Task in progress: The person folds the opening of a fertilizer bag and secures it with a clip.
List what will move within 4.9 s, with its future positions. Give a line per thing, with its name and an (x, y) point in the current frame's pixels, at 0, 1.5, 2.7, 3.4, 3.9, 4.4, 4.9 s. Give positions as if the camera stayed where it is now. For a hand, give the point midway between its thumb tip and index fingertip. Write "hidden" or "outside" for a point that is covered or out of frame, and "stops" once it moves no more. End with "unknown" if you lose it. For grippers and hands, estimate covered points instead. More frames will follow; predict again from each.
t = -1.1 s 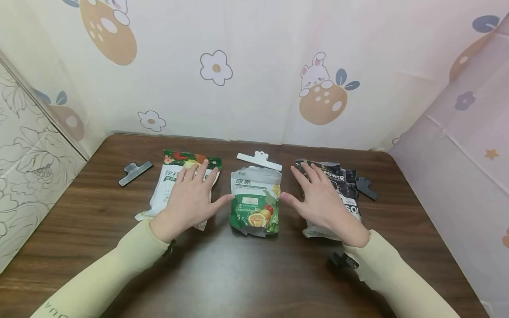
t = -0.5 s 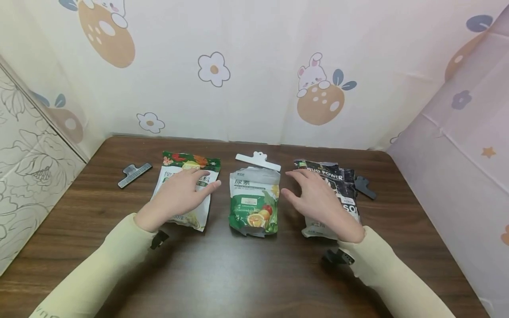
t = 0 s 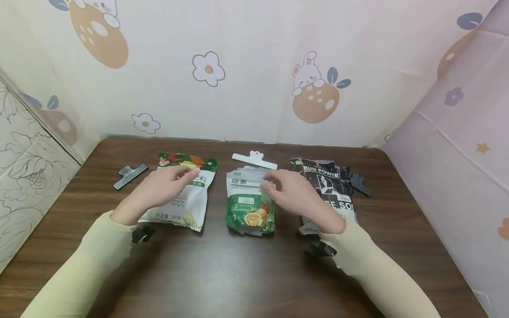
left hand: (202, 171) (167, 166) (163, 172) (164, 172) (163, 170) (161, 167) (156, 164)
right hand: (269, 183) (215, 169) (213, 174) (213, 175) (214, 172) stops

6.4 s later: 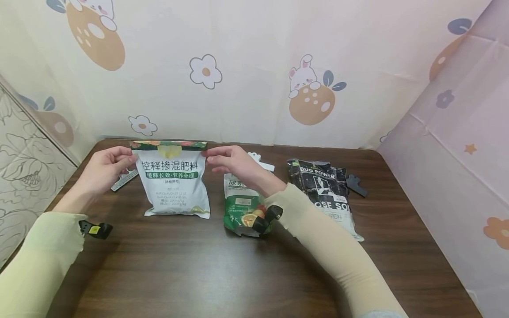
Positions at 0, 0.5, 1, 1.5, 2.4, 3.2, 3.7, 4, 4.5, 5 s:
left hand: (140, 157) (140, 153) (140, 153) (138, 153) (134, 136) (143, 146) (143, 146) (144, 145) (146, 145) (151, 151)
right hand: (212, 158) (212, 155) (211, 159) (211, 159) (208, 155) (208, 154) (187, 140) (165, 148) (156, 150) (157, 154)

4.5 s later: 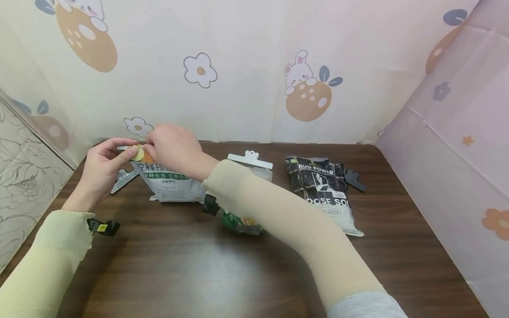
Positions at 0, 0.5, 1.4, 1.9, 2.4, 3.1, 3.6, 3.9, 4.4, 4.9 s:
left hand: (142, 147) (147, 153) (146, 154) (145, 156) (144, 155) (140, 152) (131, 154) (128, 154) (125, 161) (124, 166)
right hand: (151, 152) (153, 155) (169, 160) (178, 163) (185, 164) (188, 162) stops

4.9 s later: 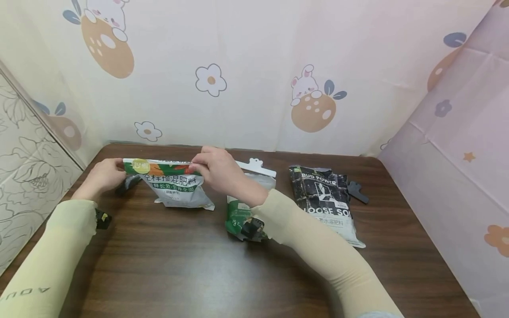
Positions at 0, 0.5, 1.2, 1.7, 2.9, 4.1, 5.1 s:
black bag clip: (130, 183) (130, 179) (123, 170) (125, 157) (150, 147) (167, 164) (167, 159)
left hand: (132, 168) (130, 176) (127, 165) (124, 147) (149, 138) (172, 160) (153, 149)

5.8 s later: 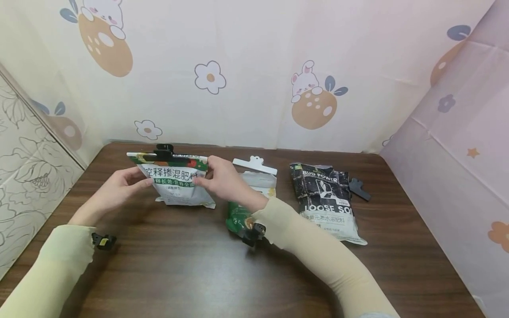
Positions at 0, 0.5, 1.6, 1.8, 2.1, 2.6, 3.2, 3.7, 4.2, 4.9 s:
black bag clip: (165, 155) (172, 146) (184, 144) (189, 149) (188, 155) (186, 158) stops
left hand: (160, 174) (167, 174) (170, 174) (169, 175) (167, 177) (164, 179) (164, 178) (169, 170) (195, 168) (230, 166)
right hand: (203, 179) (205, 185) (208, 187) (206, 193) (204, 195) (202, 195) (206, 196) (207, 187) (228, 174) (272, 170)

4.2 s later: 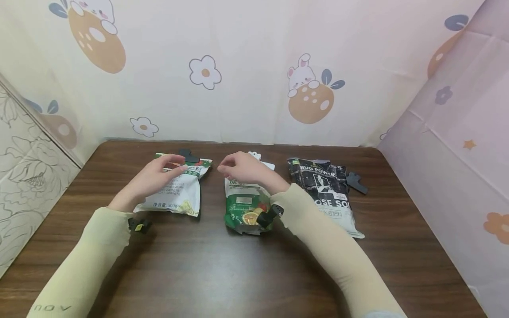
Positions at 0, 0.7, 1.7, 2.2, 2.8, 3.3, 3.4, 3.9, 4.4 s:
green and white urea fertilizer pouch: (248, 201) (248, 201) (249, 199) (249, 200) (250, 197) (249, 196) (249, 196) (249, 195) (249, 189)
left hand: (192, 164) (227, 162) (235, 173) (235, 176) (234, 174) (232, 170) (232, 170) (233, 170) (231, 163)
right hand: (226, 170) (270, 166) (281, 173) (280, 184) (280, 174) (281, 172) (281, 172) (281, 174) (282, 168)

